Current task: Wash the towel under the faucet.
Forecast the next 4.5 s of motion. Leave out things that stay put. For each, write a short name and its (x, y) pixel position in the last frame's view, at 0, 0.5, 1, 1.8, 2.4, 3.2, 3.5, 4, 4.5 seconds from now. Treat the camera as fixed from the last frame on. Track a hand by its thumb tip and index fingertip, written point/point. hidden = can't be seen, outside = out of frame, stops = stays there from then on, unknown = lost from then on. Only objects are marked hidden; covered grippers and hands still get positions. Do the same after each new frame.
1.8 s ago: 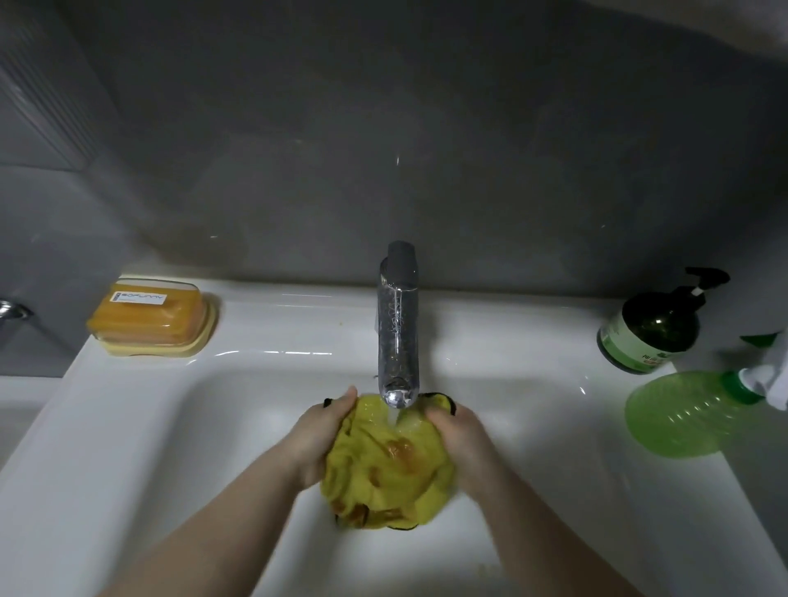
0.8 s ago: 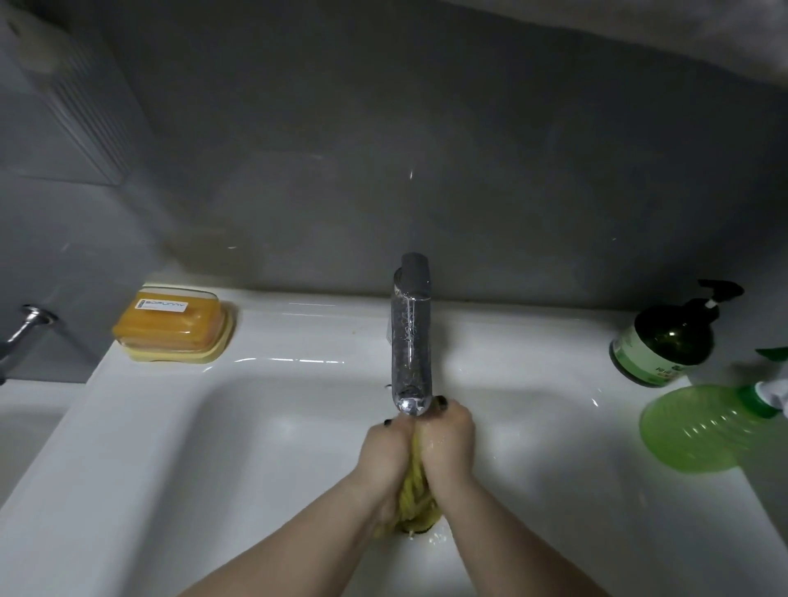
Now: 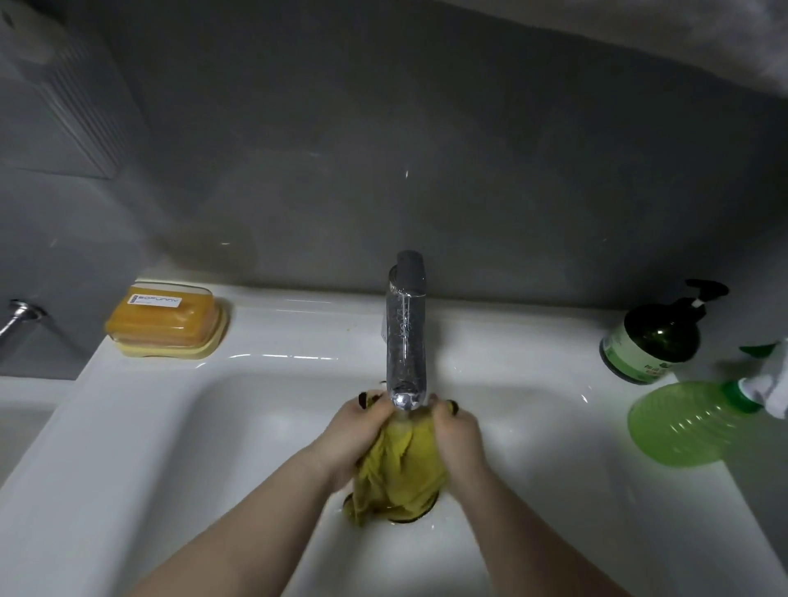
yellow towel with dark trim: (399, 468) (388, 471) (394, 464) (390, 489) (398, 472) (387, 458) (396, 477) (397, 468) (395, 474)
left hand: (413, 396)/(414, 414) (350, 433)/(352, 419) (344, 409)/(350, 422) (394, 403)/(407, 415) (407, 410)/(413, 429) (325, 369)/(338, 394) (391, 394)/(415, 422) (399, 390)/(411, 409) (403, 396)/(407, 418)
right hand: (428, 391)/(417, 416) (426, 485)/(426, 410) (444, 444)/(445, 452) (400, 394)/(393, 418) (410, 390)/(399, 408) (424, 441)/(415, 420) (397, 399)/(395, 418) (384, 389)/(386, 409) (402, 397)/(393, 421)

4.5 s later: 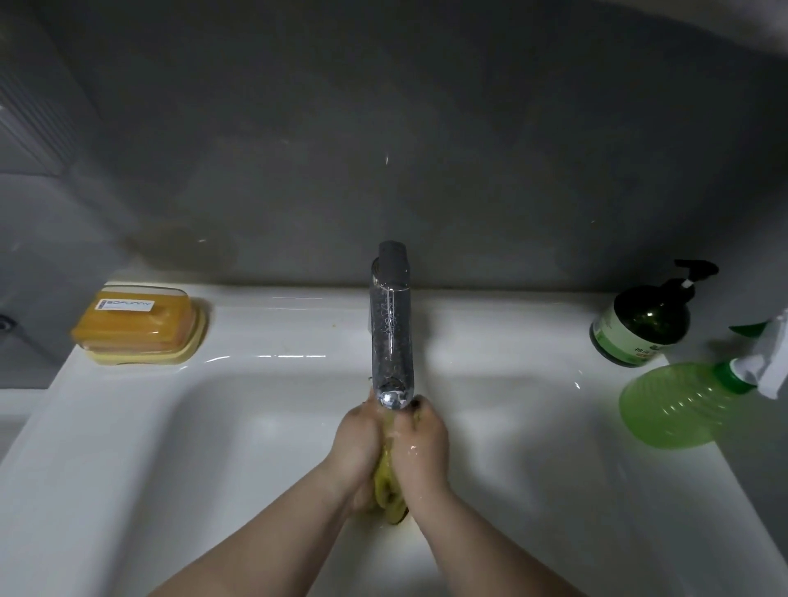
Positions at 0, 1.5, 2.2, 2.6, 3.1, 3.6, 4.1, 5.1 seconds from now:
yellow towel with dark trim: (387, 475) (398, 476) (377, 506) (401, 479) (385, 497) (387, 495) (387, 473) (385, 489)
left hand: (392, 394)/(397, 417) (401, 446)/(368, 469) (374, 404)/(392, 424) (393, 400)/(422, 440) (375, 408)/(403, 430) (388, 412)/(403, 434) (347, 397)/(373, 431) (378, 405)/(400, 432)
right hand: (391, 395)/(383, 421) (394, 400)/(392, 414) (369, 396)/(365, 414) (408, 385)/(406, 421) (375, 396)/(373, 421) (380, 395)/(381, 414) (397, 390)/(380, 406) (382, 392)/(382, 413)

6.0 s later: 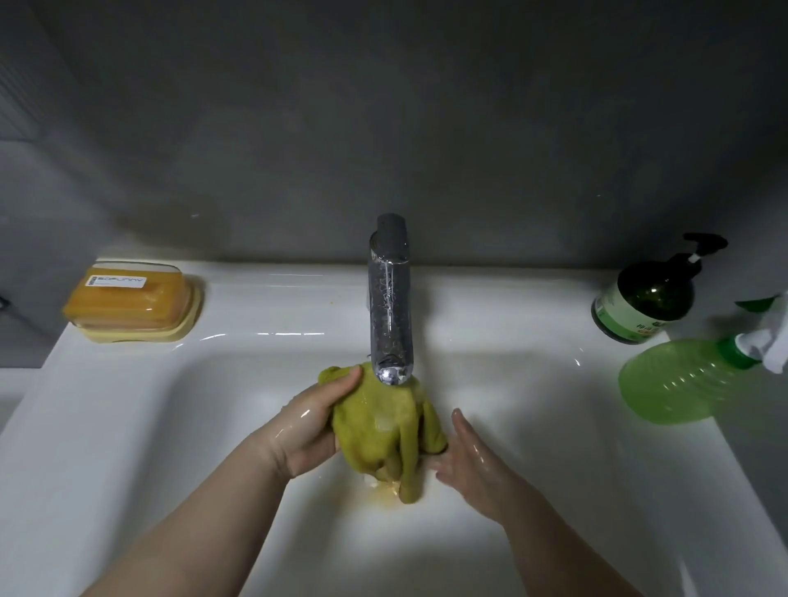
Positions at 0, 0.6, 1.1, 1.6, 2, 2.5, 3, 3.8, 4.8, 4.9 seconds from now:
yellow towel with dark trim: (384, 427) (386, 430) (377, 442) (379, 478) (384, 454) (383, 456) (392, 449) (378, 437) (385, 455) (367, 450)
left hand: (361, 373)/(391, 376) (348, 399)/(361, 402) (349, 383)/(366, 393) (376, 380)/(388, 402) (385, 388)/(395, 406) (387, 385)/(400, 403) (390, 382)/(399, 414) (362, 419)/(381, 401) (384, 380)/(393, 402) (379, 384)/(382, 399)
right hand: (444, 408)/(404, 423) (458, 415)/(447, 413) (408, 438)/(399, 440) (373, 382)/(367, 418) (380, 384)/(371, 404) (397, 379)/(388, 410) (417, 370)/(410, 397) (414, 412)/(399, 402) (382, 370)/(379, 391) (367, 368)/(372, 387)

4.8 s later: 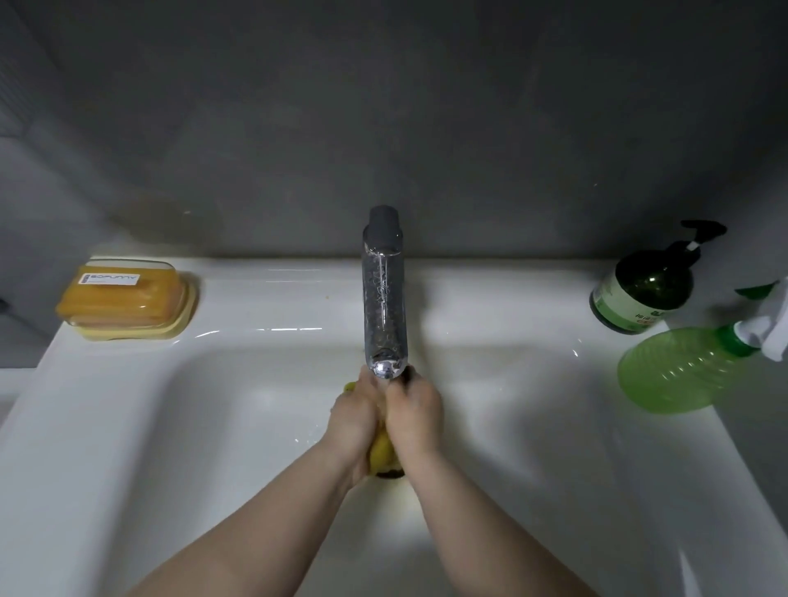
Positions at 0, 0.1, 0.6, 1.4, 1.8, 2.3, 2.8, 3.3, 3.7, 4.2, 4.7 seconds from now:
yellow towel with dark trim: (383, 448) (365, 444) (384, 457) (385, 433) (385, 426) (389, 449) (414, 415) (377, 406) (382, 439) (366, 439) (385, 419)
left hand: (381, 373)/(390, 395) (376, 377)/(378, 392) (404, 381)/(405, 395) (373, 378)/(388, 381) (357, 363)/(377, 391) (394, 391)/(403, 410) (377, 374)/(407, 382) (362, 356)/(369, 382) (386, 378)/(401, 399) (366, 354)/(407, 387) (371, 416)/(365, 405)
right hand: (379, 364)/(376, 385) (363, 361)/(369, 381) (380, 363)/(372, 384) (398, 439)/(391, 432) (401, 386)/(394, 410) (404, 366)/(392, 387) (440, 357)/(430, 375) (355, 370)/(368, 407) (396, 366)/(385, 398) (366, 375)/(367, 409) (408, 384)/(399, 383)

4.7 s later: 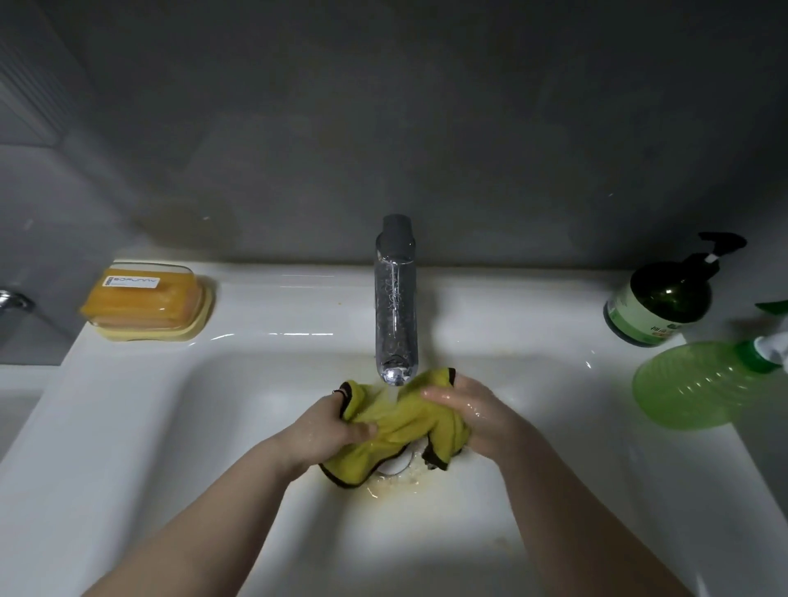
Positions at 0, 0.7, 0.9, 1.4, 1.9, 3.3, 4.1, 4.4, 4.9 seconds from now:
yellow towel with dark trim: (394, 426) (385, 433) (386, 444) (392, 448) (393, 420) (379, 441) (365, 437) (399, 467) (384, 461)
left hand: (380, 423)/(374, 411) (375, 365)/(389, 398) (397, 382)/(400, 403) (405, 385)/(414, 401) (382, 359)/(410, 380) (382, 386)/(404, 410) (376, 433)/(378, 418) (410, 495)/(413, 485) (370, 398)/(391, 409)
right hand: (417, 392)/(408, 390) (374, 375)/(380, 396) (390, 372)/(385, 396) (394, 363)/(389, 374) (415, 395)/(400, 412) (386, 382)/(384, 408) (427, 417)/(396, 441) (397, 381)/(377, 389) (370, 426)/(356, 449)

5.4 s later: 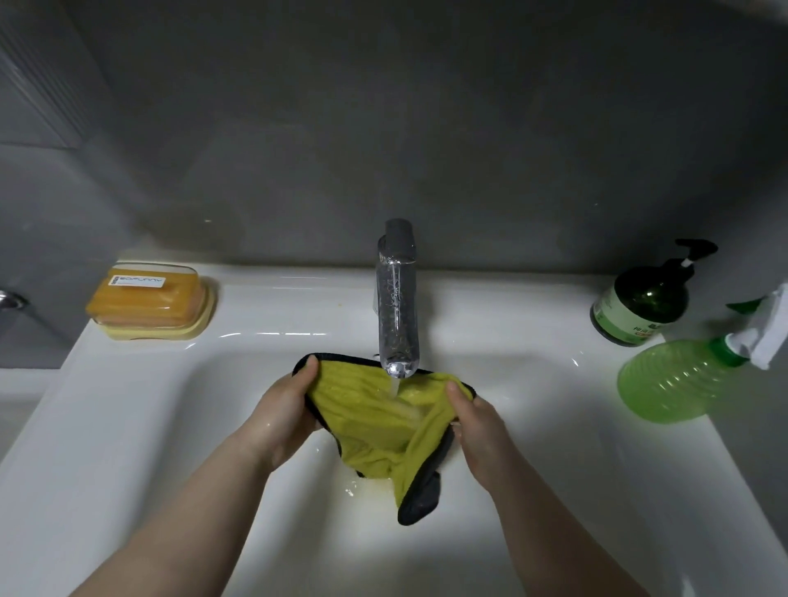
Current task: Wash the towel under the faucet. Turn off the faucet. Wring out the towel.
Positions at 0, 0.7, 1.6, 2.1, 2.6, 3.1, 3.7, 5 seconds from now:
yellow towel with dark trim: (383, 422) (379, 457) (390, 440) (388, 447) (392, 432) (381, 428) (364, 411) (367, 444)
chrome faucet lever: (399, 240) (399, 240) (399, 240) (399, 240) (399, 240) (399, 242) (398, 256) (398, 256)
left hand: (318, 355)/(347, 366) (378, 363)/(405, 371) (381, 384)/(405, 388) (405, 420)/(406, 413) (383, 367)/(402, 371) (365, 363)/(382, 364) (341, 365)/(362, 369) (351, 452)/(367, 400)
right hand: (443, 383)/(425, 392) (369, 357)/(364, 364) (384, 375)/(370, 380) (386, 373)/(384, 398) (440, 350)/(433, 351) (386, 279)/(378, 263) (338, 477)/(390, 410) (345, 514)/(377, 395)

